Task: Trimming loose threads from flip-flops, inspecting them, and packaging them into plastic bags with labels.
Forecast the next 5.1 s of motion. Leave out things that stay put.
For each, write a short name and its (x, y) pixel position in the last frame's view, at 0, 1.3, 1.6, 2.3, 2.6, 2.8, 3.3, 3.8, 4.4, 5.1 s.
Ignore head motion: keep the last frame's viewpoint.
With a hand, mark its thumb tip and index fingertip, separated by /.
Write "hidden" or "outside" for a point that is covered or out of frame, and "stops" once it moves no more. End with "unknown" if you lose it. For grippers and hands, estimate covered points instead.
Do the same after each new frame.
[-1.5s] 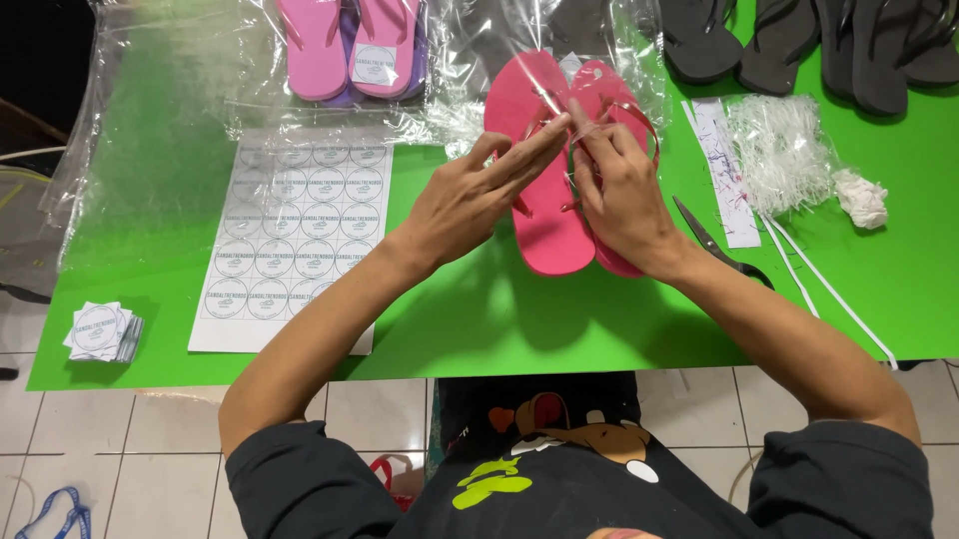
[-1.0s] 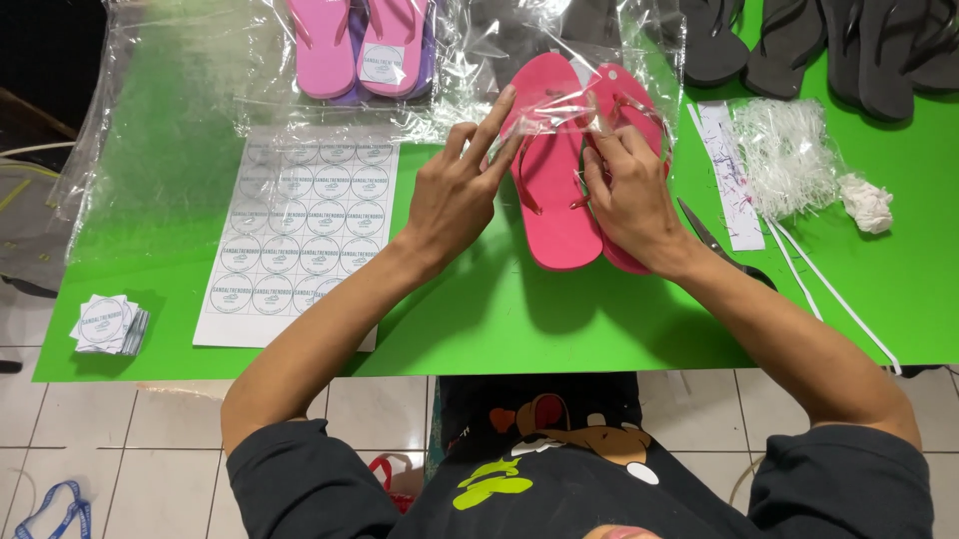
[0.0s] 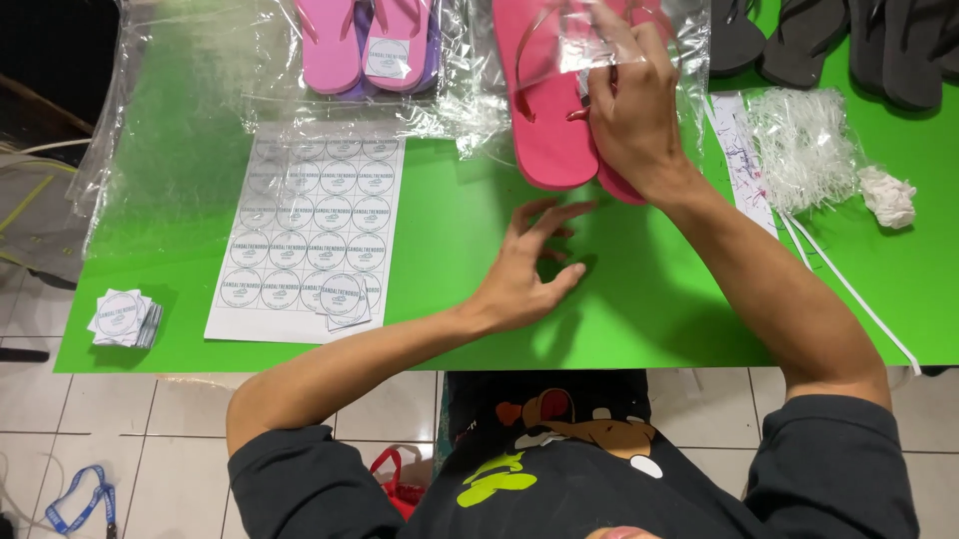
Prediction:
pair of red flip-flops: (577, 75) (558, 63) (554, 86) (544, 126) stops
clear plastic bag: (581, 75) (594, 124) (579, 136) (567, 160) (563, 159) (562, 160) (551, 163) (543, 170) (552, 173) (558, 179)
square white logo label: (343, 296) (343, 296) (343, 296) (343, 296) (343, 296) (343, 296) (343, 296) (338, 299) (349, 300) (488, 317)
left hand: (577, 261)/(580, 208) (526, 224)/(587, 208) (514, 260)/(541, 264) (473, 273)/(509, 240) (460, 274)/(507, 243) (463, 277)/(498, 254) (440, 294)/(444, 262) (335, 321)/(323, 294) (349, 323)/(346, 316) (455, 329)/(458, 324)
right hand: (610, 58)/outside (552, 53)/(546, 13) (563, 111)/(558, 125) (565, 243)/(561, 209) (564, 253)/(538, 229) (541, 259)/(531, 235) (555, 346)/(546, 328) (635, 330)/(622, 306) (633, 334)/(625, 310) (629, 316)/(612, 302)

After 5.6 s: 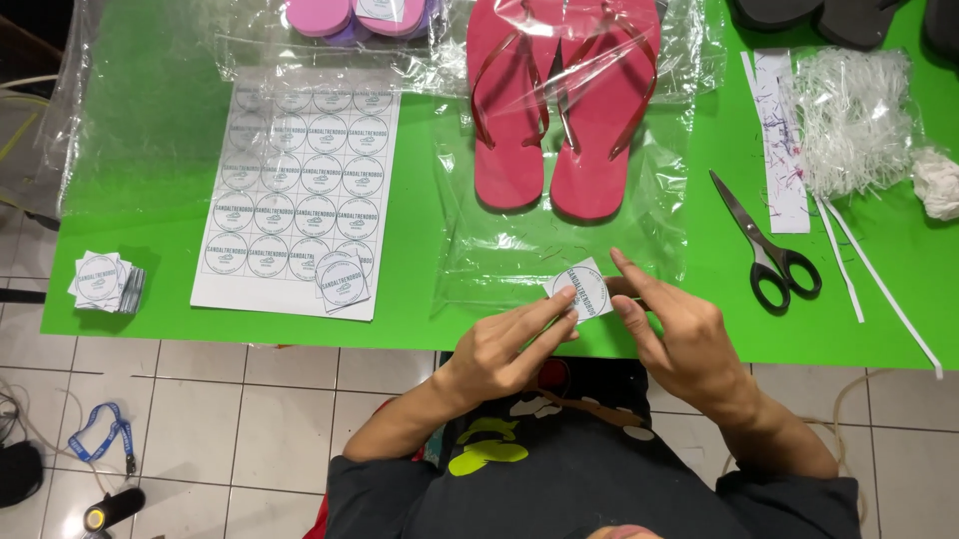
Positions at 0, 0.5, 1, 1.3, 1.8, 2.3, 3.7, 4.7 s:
square white logo label: (581, 290) (587, 294) (571, 257) (589, 203) (596, 186) (590, 187) (587, 197) (587, 197)
left hand: (570, 326)/(578, 317) (566, 315)/(580, 309) (567, 286)/(568, 287) (584, 248)/(592, 247) (583, 220)/(582, 214) (574, 223)/(578, 209) (434, 293)/(452, 276) (435, 270)/(433, 241)
right hand: (619, 298)/(608, 255) (612, 283)/(614, 230) (633, 263)/(628, 216) (620, 272)/(617, 225) (619, 284)/(614, 239) (608, 295)/(607, 252) (686, 287)/(682, 270) (682, 271)/(695, 232)

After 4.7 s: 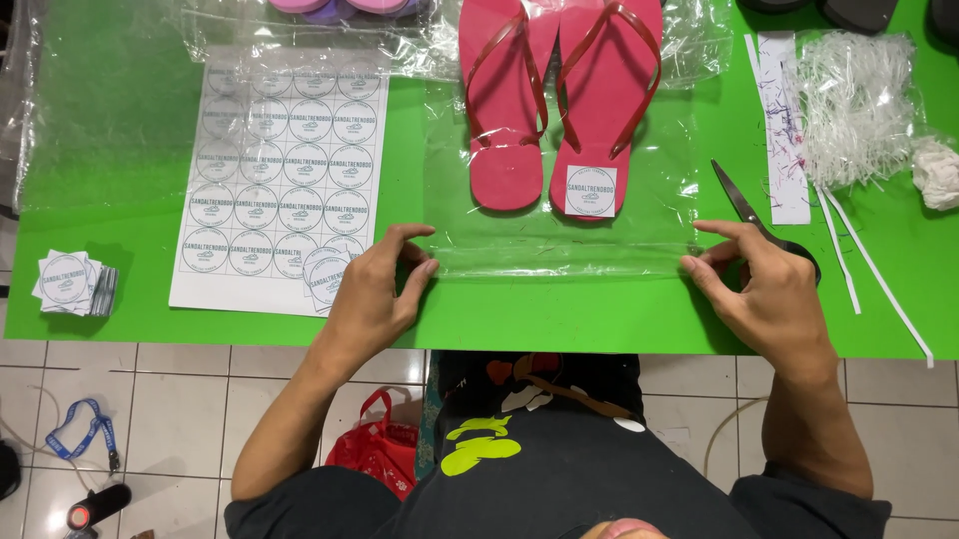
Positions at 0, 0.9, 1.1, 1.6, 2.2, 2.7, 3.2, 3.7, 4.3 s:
pair of red flip-flops: (557, 97) (557, 97) (557, 97) (557, 97) (560, 79) outside outside outside outside
clear plastic bag: (562, 138) (565, 140) (562, 131) (563, 118) (565, 109) (444, 29) outside outside outside
square white logo label: (590, 192) (590, 192) (590, 192) (590, 192) (587, 193) (461, 81) outside outside outside
left hand: (433, 267)/(430, 237) (540, 315)/(553, 245) (503, 299)/(520, 251) (428, 214)/(444, 211) (449, 126)/(458, 75) outside outside outside outside
right hand: (686, 266)/(700, 225) (633, 290)/(604, 239) (650, 291)/(642, 235) (690, 256)/(684, 200) (686, 102)/(683, 67) outside outside outside outside

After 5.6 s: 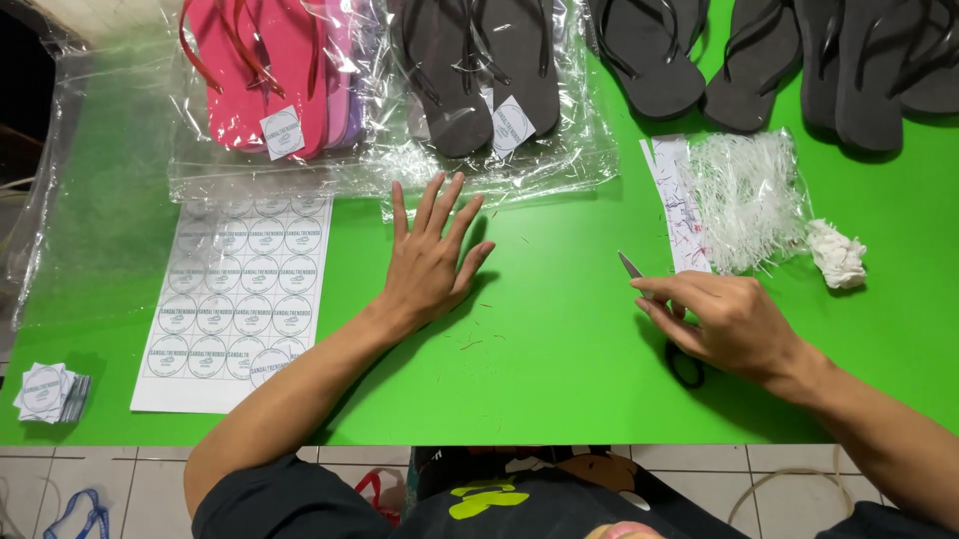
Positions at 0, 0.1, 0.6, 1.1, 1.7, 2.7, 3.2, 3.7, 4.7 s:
black flip-flop with round sticker: (752, 63) (752, 63) (752, 63) (752, 63) (752, 63) (738, 63) (744, 47) (738, 55) (723, 49)
right hand: (647, 312)/(641, 287) (650, 306)/(643, 285) (691, 269)/(695, 261) (715, 253)/(723, 274) (730, 253)/(734, 275) (695, 20)/outside (719, 15)/(775, 5) (711, 31)/(746, 4) (687, 23)/(706, 28)

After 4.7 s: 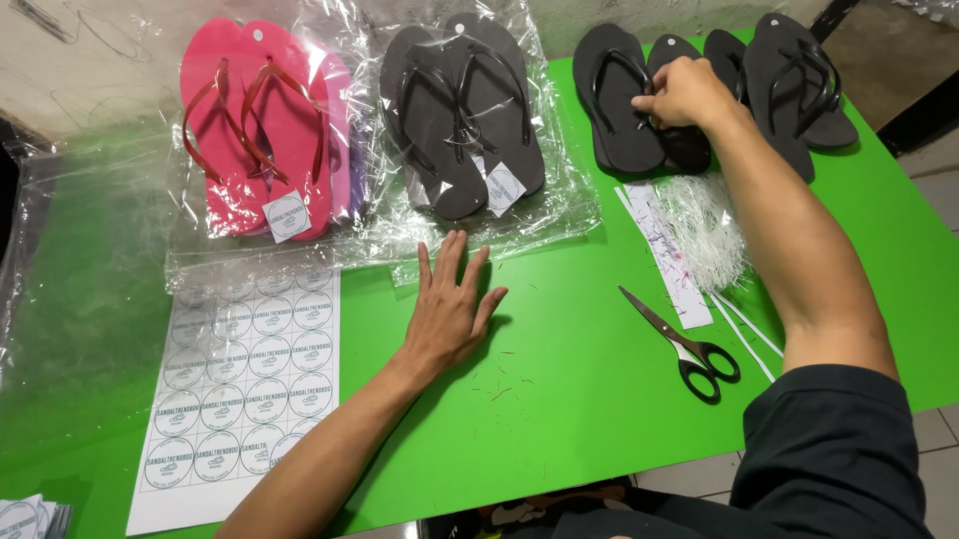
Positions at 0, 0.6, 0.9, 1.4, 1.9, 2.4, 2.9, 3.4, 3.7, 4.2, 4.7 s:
black flip-flop with glossy strap: (617, 99) (617, 99) (617, 99) (617, 99) (617, 99) (617, 99) (617, 99) (605, 111) (662, 79) (610, 213) (620, 252)
black flip-flop with glossy strap: (725, 63) (725, 63) (725, 63) (725, 63) (741, 104) (712, 88) (674, 87) (659, 99) (736, 118) (695, 315) (729, 362)
large black flip-flop with round sticker: (782, 93) (780, 94) (800, 76) (839, 42) (788, 122) stops
left hand: (504, 291)/(488, 247) (503, 291)/(489, 247) (502, 292)/(487, 251) (503, 292)/(487, 249) (505, 291)/(490, 248) (506, 290)/(490, 246) (508, 290)/(492, 248) (508, 291)/(492, 247) (509, 290)/(493, 248) (481, 264)/(478, 233) (491, 338)/(444, 294)
right hand: (639, 94)/(653, 96) (762, 95)/(793, 61) unknown

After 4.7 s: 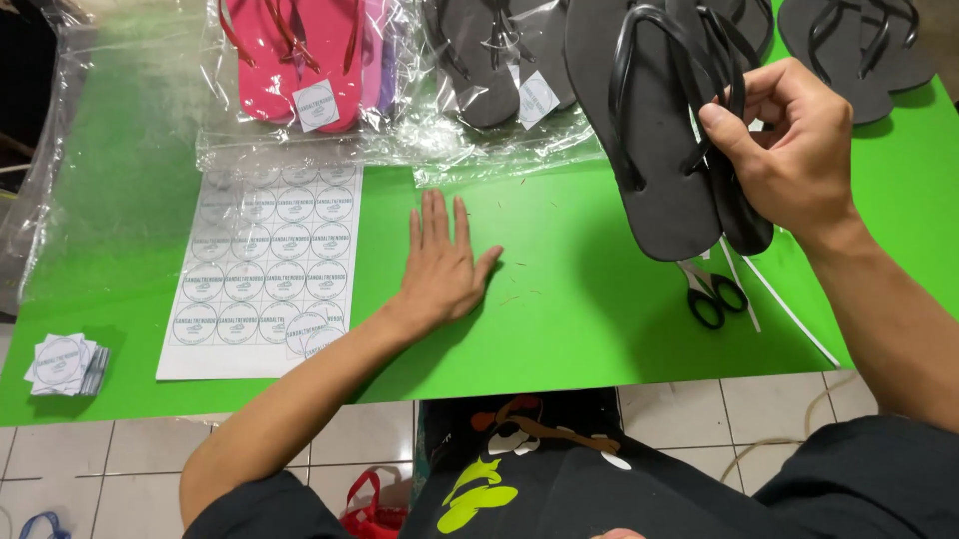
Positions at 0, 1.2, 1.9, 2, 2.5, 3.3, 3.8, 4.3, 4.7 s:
black flip-flop with glossy strap: (641, 123) (569, 122) (486, 95) (489, 96) (448, 120) (506, 125) (497, 130) (506, 137) (518, 139)
black flip-flop with glossy strap: (731, 150) (479, 110) (405, 140) (404, 138) (369, 165) (410, 166) (402, 168) (406, 172) (413, 178)
left hand: (501, 242)/(459, 196) (536, 161)/(540, 131) (374, 10)/(365, 21) outside/(369, 25) (353, 44)/(342, 36) (425, 32)/(351, 97) (413, 39)/(339, 103) (417, 54)/(408, 102) (431, 58)/(380, 94)
right hand: (706, 108)/(730, 104) (541, 195)/(549, 185) (544, 242)/(533, 198) (525, 262)/(518, 210) (580, 255)/(600, 201) (482, 369)/(467, 291) (468, 309)/(463, 261) (367, 305)/(389, 229) (385, 282)/(416, 219)

